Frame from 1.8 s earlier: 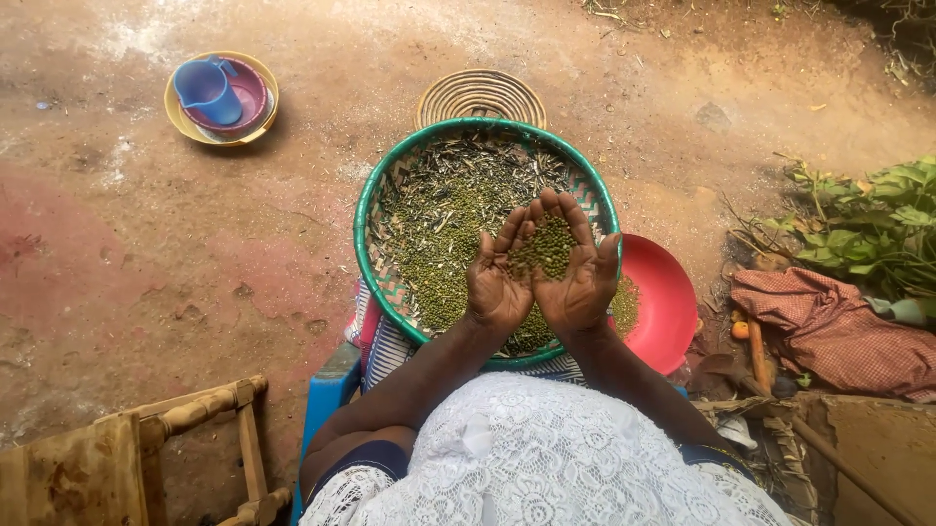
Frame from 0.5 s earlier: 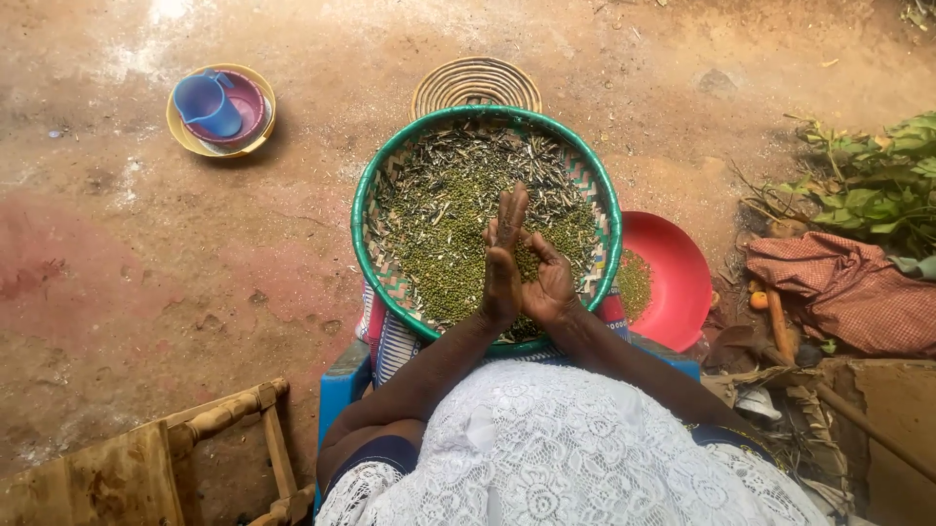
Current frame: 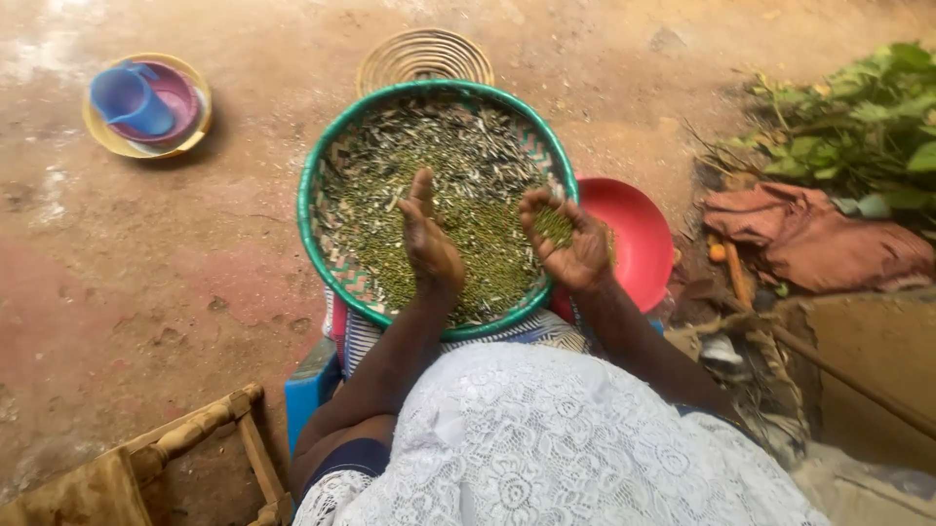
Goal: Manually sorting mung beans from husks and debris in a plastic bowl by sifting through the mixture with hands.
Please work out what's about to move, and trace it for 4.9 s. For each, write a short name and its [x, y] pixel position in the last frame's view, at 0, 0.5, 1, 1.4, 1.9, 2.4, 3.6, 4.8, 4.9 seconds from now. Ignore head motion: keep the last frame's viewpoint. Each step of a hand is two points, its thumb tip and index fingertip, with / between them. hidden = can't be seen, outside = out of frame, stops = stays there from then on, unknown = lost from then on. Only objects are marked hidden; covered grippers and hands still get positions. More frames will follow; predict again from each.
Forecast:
handful of green mung beans: [553, 225] [636, 232] hidden hidden hidden hidden hidden hidden hidden
handful of green mung beans: hidden hidden hidden hidden [494, 238] [501, 206] [459, 229] stops
left hand: [396, 207]/[414, 171] [393, 201]/[418, 169] [402, 189]/[408, 166] [405, 188]/[413, 169] [408, 187]/[418, 170] [436, 197]/[460, 182] [404, 224]/[443, 170] [422, 206]/[463, 172] [422, 203]/[463, 168]
right hand: [571, 203]/[543, 191] [673, 189]/[680, 197] [506, 265]/[498, 264] [499, 289]/[491, 278] [495, 233]/[482, 223] [554, 179]/[502, 172] [503, 209]/[471, 192] [563, 216]/[501, 160] [557, 222]/[504, 161]

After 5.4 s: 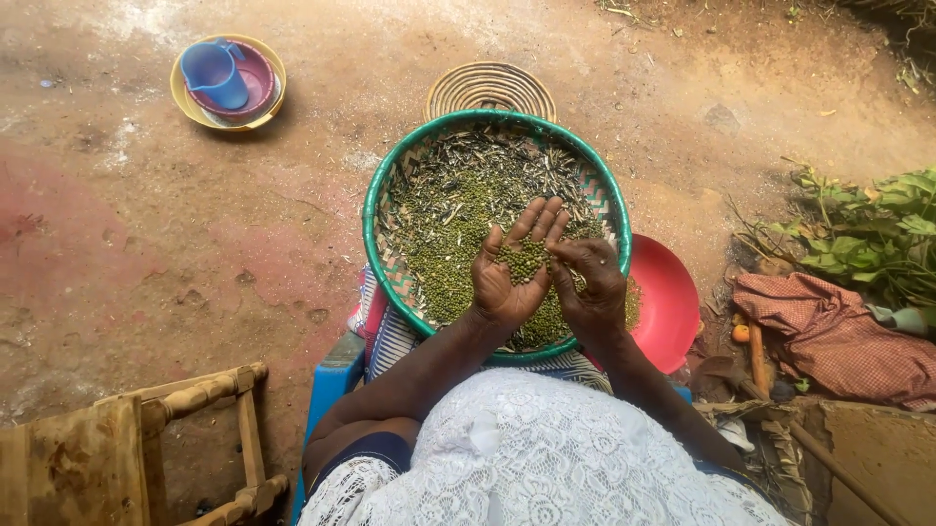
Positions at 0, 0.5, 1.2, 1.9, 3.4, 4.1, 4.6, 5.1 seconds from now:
handful of green mung beans: [524, 259] [520, 259] [524, 265] [526, 266] [545, 279] [552, 281] stops
left hand: [493, 226]/[538, 198] [494, 224]/[543, 197] [500, 226]/[558, 205] [504, 224]/[560, 205] [532, 232]/[542, 206] [545, 239]/[556, 221] [549, 251]/[552, 250] [548, 260]/[548, 261]
right hand: [552, 263]/[551, 242] [531, 285]/[519, 276] [548, 255]/[541, 238] [545, 269]/[547, 268] [581, 257]/[547, 245] [559, 269]/[546, 248] [557, 276]/[544, 245] [561, 273]/[544, 240]

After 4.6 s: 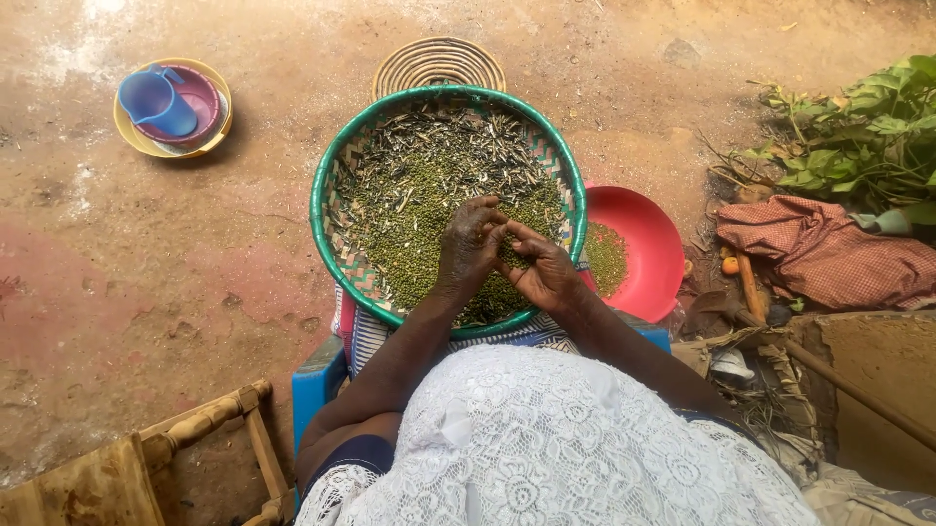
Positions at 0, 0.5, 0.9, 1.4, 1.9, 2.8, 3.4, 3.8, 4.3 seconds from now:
handful of green mung beans: [513, 254] [516, 253] [514, 253] [569, 221] [689, 219] hidden hidden hidden hidden
left hand: [504, 224]/[506, 223] [507, 233]/[506, 234] [504, 217]/[498, 220] [467, 200]/[469, 196] [448, 192]/[448, 189] [368, 189]/[365, 185] [371, 180]/[374, 176] [385, 184]/[386, 179] [453, 206]/[471, 188]
right hand: [517, 247]/[499, 218] [521, 243]/[500, 213] [518, 243]/[498, 217] [573, 203]/[564, 187] [697, 201]/[700, 200] [458, 284]/[446, 279] [473, 282]/[459, 278] [503, 219]/[491, 211] [554, 186]/[509, 185]

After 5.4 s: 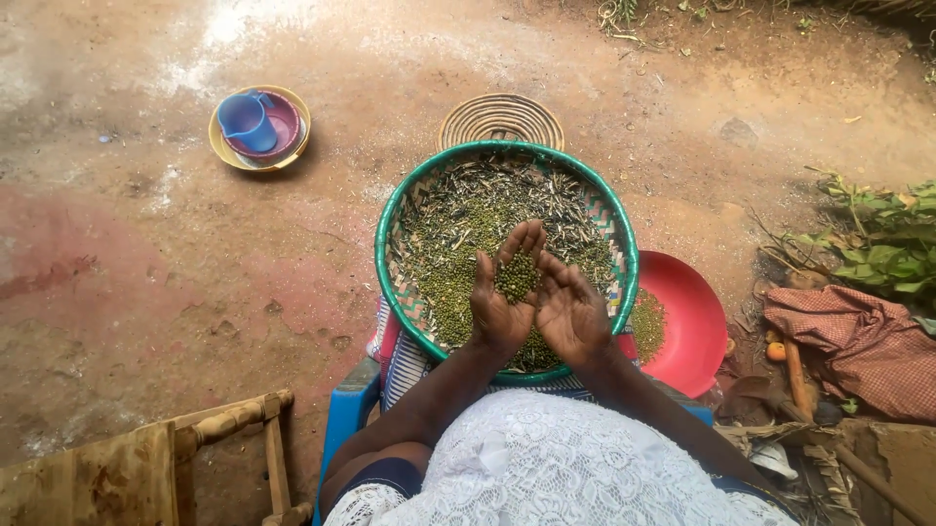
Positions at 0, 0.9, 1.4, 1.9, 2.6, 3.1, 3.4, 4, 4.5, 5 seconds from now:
handful of green mung beans: [515, 276] [553, 270] [528, 270] [514, 273] [515, 278] stops
left hand: [472, 252]/[520, 223] [487, 255]/[518, 233] [486, 253]/[524, 228] [487, 250]/[524, 220] [497, 256]/[536, 227] [494, 255]/[532, 222] [496, 256]/[535, 225] stops
right hand: [578, 269]/[552, 256] [596, 252]/[552, 231] [610, 267]/[562, 220] [542, 273]/[544, 239] [528, 281]/[524, 279] [544, 273]/[543, 263] [538, 275]/[537, 266] [579, 256]/[575, 259] [549, 267]/[541, 261] [550, 271]/[553, 272]

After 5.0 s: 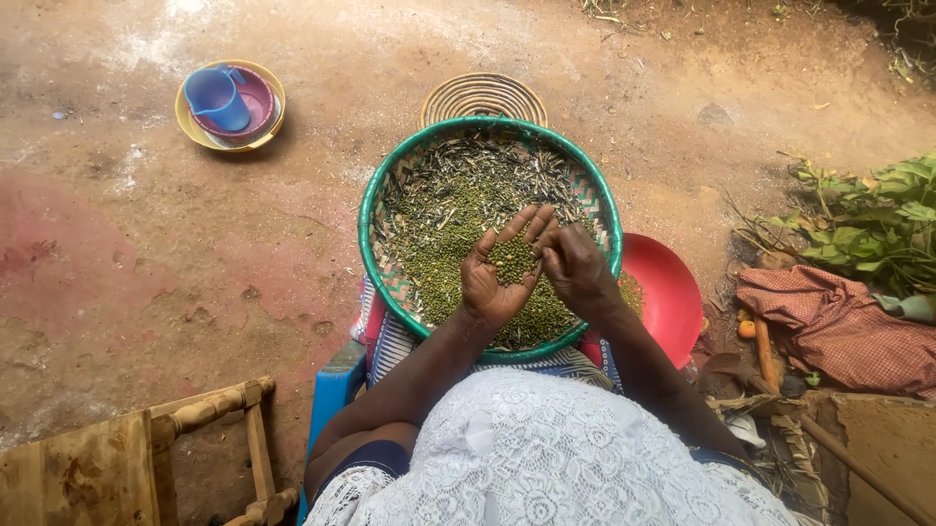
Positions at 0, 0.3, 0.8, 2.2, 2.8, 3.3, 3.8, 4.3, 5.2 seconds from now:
handful of green mung beans: [510, 259] [508, 257] [508, 259] [551, 250] [553, 255] [555, 256] [556, 256] [553, 261] [586, 247]
left hand: [490, 229]/[531, 203] [487, 230]/[528, 205] [500, 237]/[524, 201] [527, 240]/[530, 220] [537, 251]/[536, 255] [537, 249]/[539, 249] [535, 253]/[540, 256] [534, 249]/[538, 256] [496, 239]/[537, 216]
right hand: [543, 248]/[546, 249] [644, 168]/[631, 149] [545, 225]/[541, 201] [589, 228]/[550, 205] [585, 232]/[547, 214] [591, 234]/[550, 216] [587, 232]/[546, 216] [582, 236]/[545, 222] [658, 245]/[599, 194]

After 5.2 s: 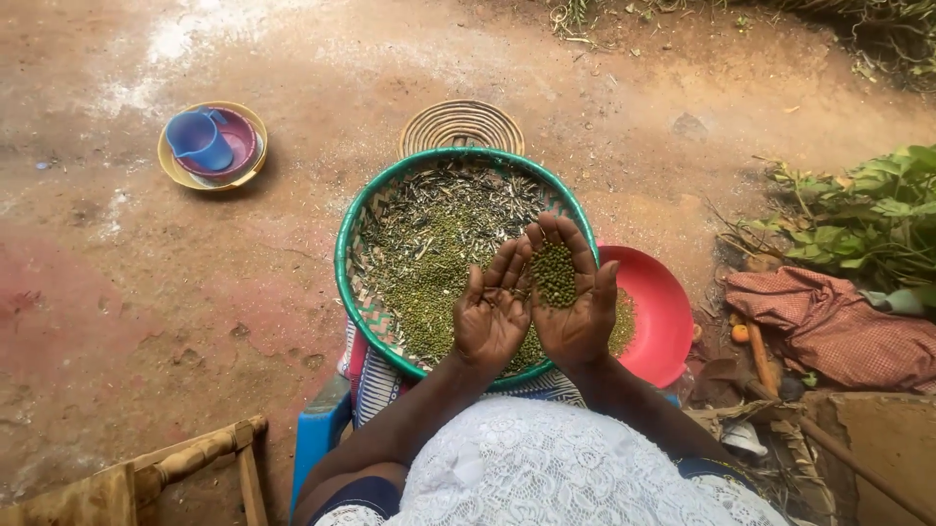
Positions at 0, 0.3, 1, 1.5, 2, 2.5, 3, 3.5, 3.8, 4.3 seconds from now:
handful of green mung beans: [553, 272] [509, 290] [475, 283] [505, 292] [526, 290] [537, 295] [538, 298] [532, 295] [583, 289] [665, 307]
left hand: [470, 266]/[508, 241] [472, 266]/[507, 240] [441, 265]/[470, 231] [445, 297]/[475, 232] [444, 247]/[454, 227] [528, 302]/[529, 297] [530, 301]/[526, 305] [469, 263]/[477, 266] [447, 250]/[451, 250] [447, 246]/[444, 247]
right hand: [622, 266]/[561, 219] [611, 276]/[555, 222] [532, 267]/[503, 249] [532, 268]/[497, 249] [557, 265]/[514, 246] [570, 267]/[527, 249] [566, 268]/[518, 252] [563, 267]/[517, 254] [616, 266]/[574, 247] [692, 290]/[706, 286]

